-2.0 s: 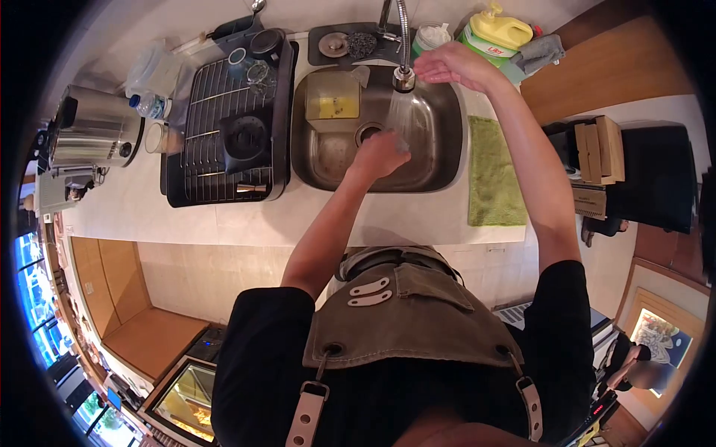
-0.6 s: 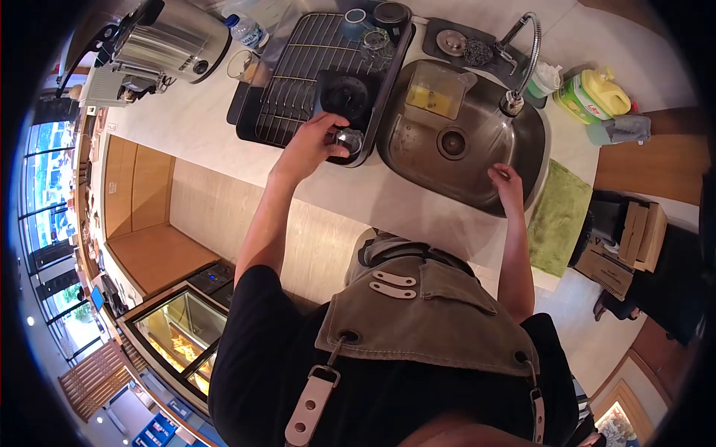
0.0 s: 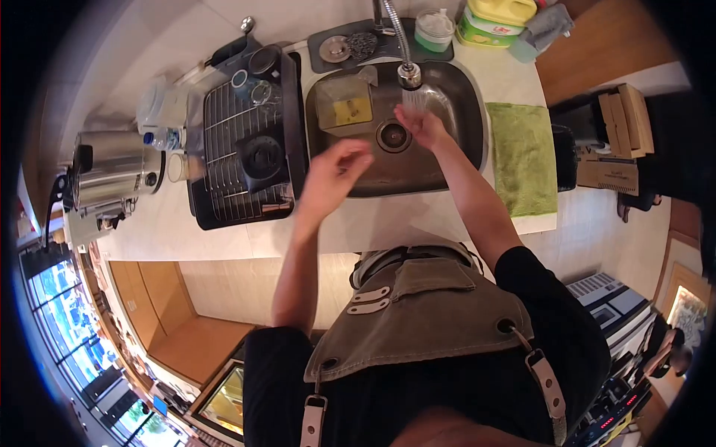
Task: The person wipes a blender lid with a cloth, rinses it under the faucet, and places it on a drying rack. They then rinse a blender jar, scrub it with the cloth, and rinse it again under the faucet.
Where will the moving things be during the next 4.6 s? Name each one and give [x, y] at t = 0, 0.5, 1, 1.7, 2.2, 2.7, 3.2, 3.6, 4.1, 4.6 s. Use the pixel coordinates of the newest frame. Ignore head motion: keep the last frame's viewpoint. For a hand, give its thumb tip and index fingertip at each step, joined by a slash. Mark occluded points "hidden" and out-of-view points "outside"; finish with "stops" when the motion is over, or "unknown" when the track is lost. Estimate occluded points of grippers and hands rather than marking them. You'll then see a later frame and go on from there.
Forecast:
clear square blender jar: [345, 104] [350, 105] [357, 105] [380, 123] [391, 117] [393, 119] [388, 122] [392, 124] [392, 136] [387, 128]
chrome flexible faucet with spray head: [409, 74] [407, 72] [389, 74] [382, 75] [392, 81] [367, 82] [365, 77] [384, 80] [418, 74] [420, 72]
left hand: [369, 161]/[366, 148] [387, 120]/[371, 95] [342, 99]/[331, 83] [367, 118]/[346, 101] [371, 113]/[358, 84] [365, 113]/[357, 97] [362, 133]/[357, 116] [372, 141]/[364, 126] [419, 123]/[412, 114] [434, 137]/[429, 127]
right hand: [417, 109]/[404, 105] [398, 75]/[399, 56] [379, 78]/[382, 70] [373, 78]/[378, 70] [380, 82]/[384, 74] [356, 78]/[362, 73] [352, 84]/[363, 78] [378, 90]/[385, 80] [410, 78]/[415, 72] [412, 73]/[413, 68]

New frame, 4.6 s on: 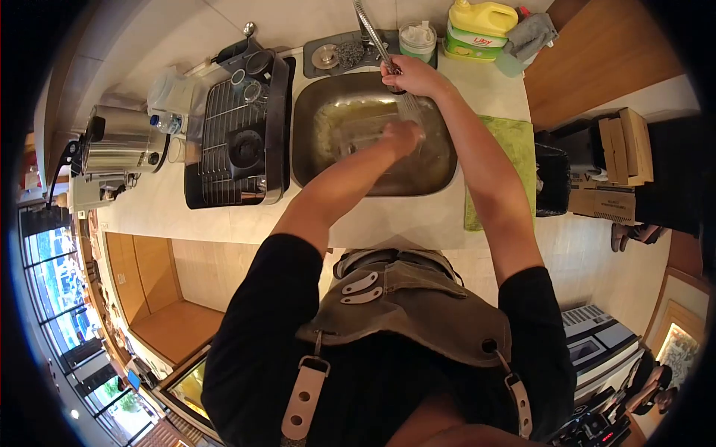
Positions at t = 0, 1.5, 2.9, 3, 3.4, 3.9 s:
clear square blender jar: [367, 134] [370, 133] [366, 125] [366, 126] [364, 118] [362, 117]
chrome flexible faucet with spray head: [395, 80] [360, 91] [352, 75] [346, 85] [370, 83] [364, 80]
left hand: [410, 145]/[408, 136] [355, 130]/[350, 133] [350, 145]/[347, 137] [347, 144]/[346, 136] [341, 134]/[340, 127] [337, 139]/[336, 132]
right hand: [385, 80]/[387, 76] [354, 91]/[356, 85] [343, 74]/[347, 70] [339, 80]/[345, 76] [356, 84]/[359, 78] [390, 81]/[382, 66]

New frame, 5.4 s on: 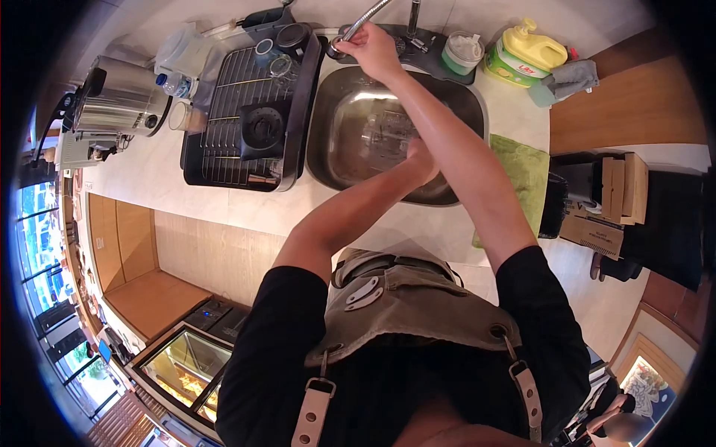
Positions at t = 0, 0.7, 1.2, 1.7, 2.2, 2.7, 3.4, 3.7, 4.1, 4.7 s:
clear square blender jar: [388, 137] [415, 94] [394, 97] [394, 97] [394, 97] [394, 97] [390, 95] [392, 129] [400, 139] [401, 130]
white dishcloth: [464, 48] [462, 48] [463, 48] [464, 30] [425, 119] [428, 135] [449, 163] [430, 119] hidden hidden
left hand: [438, 155]/[445, 140] [393, 120]/[384, 106] [376, 122]/[362, 110] [360, 113]/[352, 97] [424, 113]/[436, 117] [420, 123]/[428, 120] [369, 101]/[369, 88] [364, 123]/[367, 100] [382, 144]/[380, 134] [393, 124]/[395, 129]
right hand: [338, 46]/[348, 36] [473, 41]/[471, 32] [470, 40]/[471, 35] [475, 23]/[477, 13] [435, 148]/[436, 126] [449, 145]/[447, 127] [456, 156]/[456, 149] [432, 127]/[435, 111] [389, 149]/[386, 145] [392, 147]/[394, 144]

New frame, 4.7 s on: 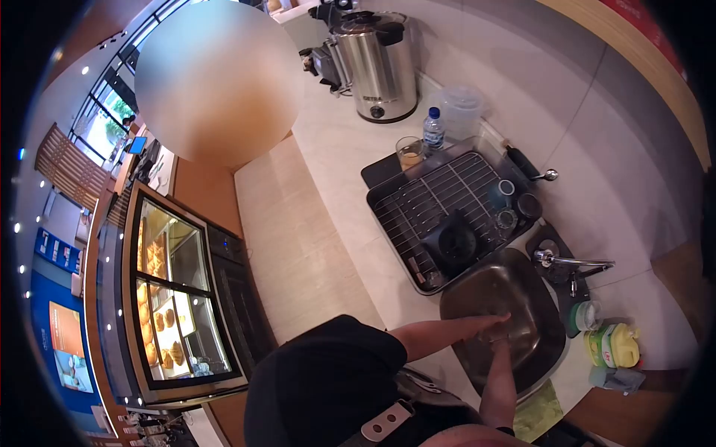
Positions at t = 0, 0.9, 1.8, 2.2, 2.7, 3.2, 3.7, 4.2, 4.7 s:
clear square blender jar: [506, 326] [515, 337] [516, 335] [522, 336] [521, 337] [522, 332] [514, 337] [489, 325] [493, 339]
white dishcloth: hidden hidden [500, 323] [507, 324] [520, 313] [515, 302] hidden hidden hidden
left hand: [508, 320]/[503, 321] [511, 313]/[507, 315] [525, 306]/[501, 306] [521, 319]/[516, 325] [511, 321]/[511, 317] [528, 310]/[511, 305] [516, 306]/[508, 316] [475, 312]/[472, 322] [498, 333]/[507, 321]
right hand: [487, 328]/[488, 326] [507, 316]/[499, 308] [497, 313]/[502, 304] [503, 314]/[498, 311] [520, 318]/[521, 311] [495, 318]/[498, 305] [486, 323]/[504, 308] [461, 331]/[465, 317] [457, 343]/[457, 340]

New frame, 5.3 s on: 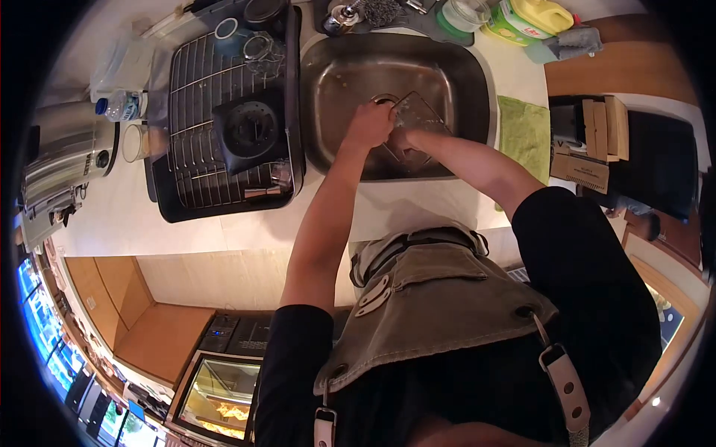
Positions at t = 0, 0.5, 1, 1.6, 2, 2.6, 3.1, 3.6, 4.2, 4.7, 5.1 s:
clear square blender jar: [414, 129] [407, 131] [383, 130] [380, 112] [366, 124] [378, 113] [373, 115] [376, 119] [377, 118] [373, 121] [372, 123]
white dishcloth: hidden [392, 122] [385, 118] [373, 105] [366, 112] [374, 107] [377, 105] [376, 109] [379, 109] [373, 112] [372, 113]
left hand: [396, 111]/[389, 112] [380, 137]/[372, 120] [356, 113]/[372, 100] [345, 126]/[341, 112] [336, 108]/[354, 93] [345, 120]/[342, 106] [343, 107]/[354, 90] [342, 112]/[344, 98] [346, 98]/[339, 74] [351, 104]/[352, 97] [345, 106]/[349, 101]
right hand: [393, 155]/[389, 150] [375, 141]/[376, 140] [347, 128]/[349, 131] [348, 109]/[344, 112] [338, 120]/[335, 119] [356, 108]/[360, 111] [338, 111]/[345, 103] [331, 123]/[330, 117] [344, 125]/[342, 126] [337, 113]/[336, 111] [328, 120]/[327, 114]

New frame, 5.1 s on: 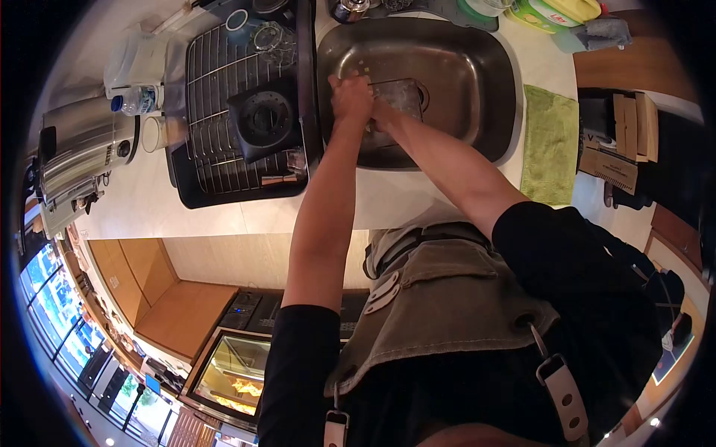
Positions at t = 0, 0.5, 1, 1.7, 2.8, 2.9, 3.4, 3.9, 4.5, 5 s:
clear square blender jar: [393, 110] [406, 113] [410, 109] stops
white dishcloth: [394, 98] [405, 98] [407, 97] [406, 94] [410, 92] [407, 94] [410, 90] [410, 119] [408, 93] [395, 115]
left hand: [365, 92]/[369, 87] [389, 142]/[373, 135] [383, 99]/[384, 87] stops
right hand: [348, 106]/[348, 100] [377, 103]/[379, 106] [376, 105]/[376, 102] [406, 121]/[403, 114] [407, 118]/[404, 117] [408, 121]/[408, 118] [409, 118]/[406, 116] [411, 114]/[408, 113] [403, 121]/[402, 116] [401, 115]/[401, 112]

